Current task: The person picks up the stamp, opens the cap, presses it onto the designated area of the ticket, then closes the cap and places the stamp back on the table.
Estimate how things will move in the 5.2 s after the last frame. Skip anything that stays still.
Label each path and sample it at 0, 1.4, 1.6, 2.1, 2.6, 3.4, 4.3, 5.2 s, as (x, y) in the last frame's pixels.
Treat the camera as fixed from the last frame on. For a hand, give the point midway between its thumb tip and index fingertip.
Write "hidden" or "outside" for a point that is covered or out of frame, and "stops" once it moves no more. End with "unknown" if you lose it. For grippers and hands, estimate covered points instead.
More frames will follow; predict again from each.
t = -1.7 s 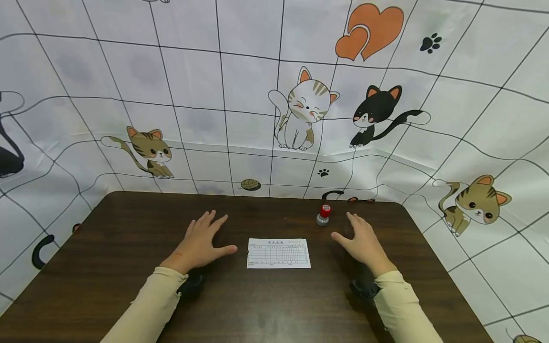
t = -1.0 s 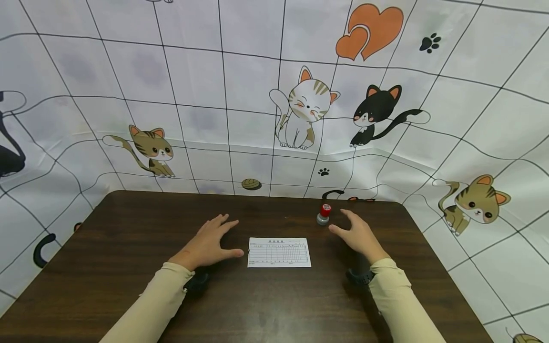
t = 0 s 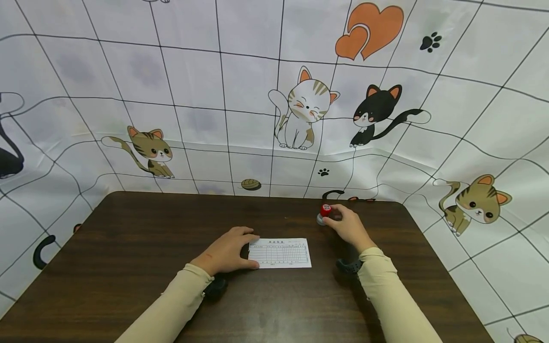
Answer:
red and grey stamp: (324, 212) (324, 213) (323, 212) (320, 213) (312, 213) (294, 217) (284, 222) (285, 226)
round grey stamp cap: (322, 221) (321, 220) (319, 219) (313, 216) (303, 216) (284, 218) (272, 224) (272, 226)
left hand: (257, 250) (259, 253) (259, 253) (259, 240) (258, 229) (266, 223) (269, 225) (268, 228)
right hand: (323, 212) (322, 211) (321, 211) (320, 212) (312, 213) (296, 218) (286, 223) (287, 227)

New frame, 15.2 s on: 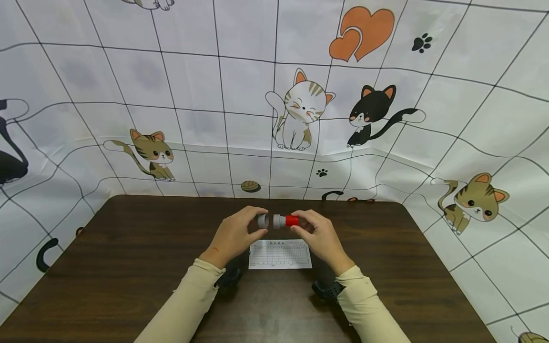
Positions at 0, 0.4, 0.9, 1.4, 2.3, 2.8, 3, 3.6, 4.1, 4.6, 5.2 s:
red and grey stamp: (287, 221) (289, 219) (293, 217) (297, 213) (306, 213) (312, 215) (316, 215) (326, 217) (329, 218) (327, 220) (328, 223)
round grey stamp cap: (262, 221) (262, 220) (262, 218) (262, 216) (249, 215) (239, 214) (237, 215) (232, 216) stops
left hand: (264, 221) (263, 221) (261, 220) (260, 217) (249, 216) (239, 215) (237, 216) (232, 216) (230, 219) (227, 216) (247, 231)
right hand: (288, 222) (291, 221) (294, 220) (298, 212) (305, 211) (311, 213) (315, 212) (324, 215) (327, 217) (327, 218) (328, 221)

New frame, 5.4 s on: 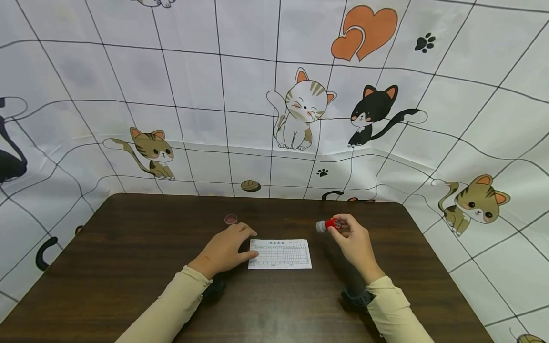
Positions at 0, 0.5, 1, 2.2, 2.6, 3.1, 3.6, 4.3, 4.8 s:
red and grey stamp: (328, 225) (331, 228) (330, 229) (313, 236) (308, 242) (306, 246) stops
left hand: (254, 243) (259, 251) (263, 255) stops
right hand: (328, 223) (331, 226) (331, 227) (308, 232) (302, 238) (300, 242) stops

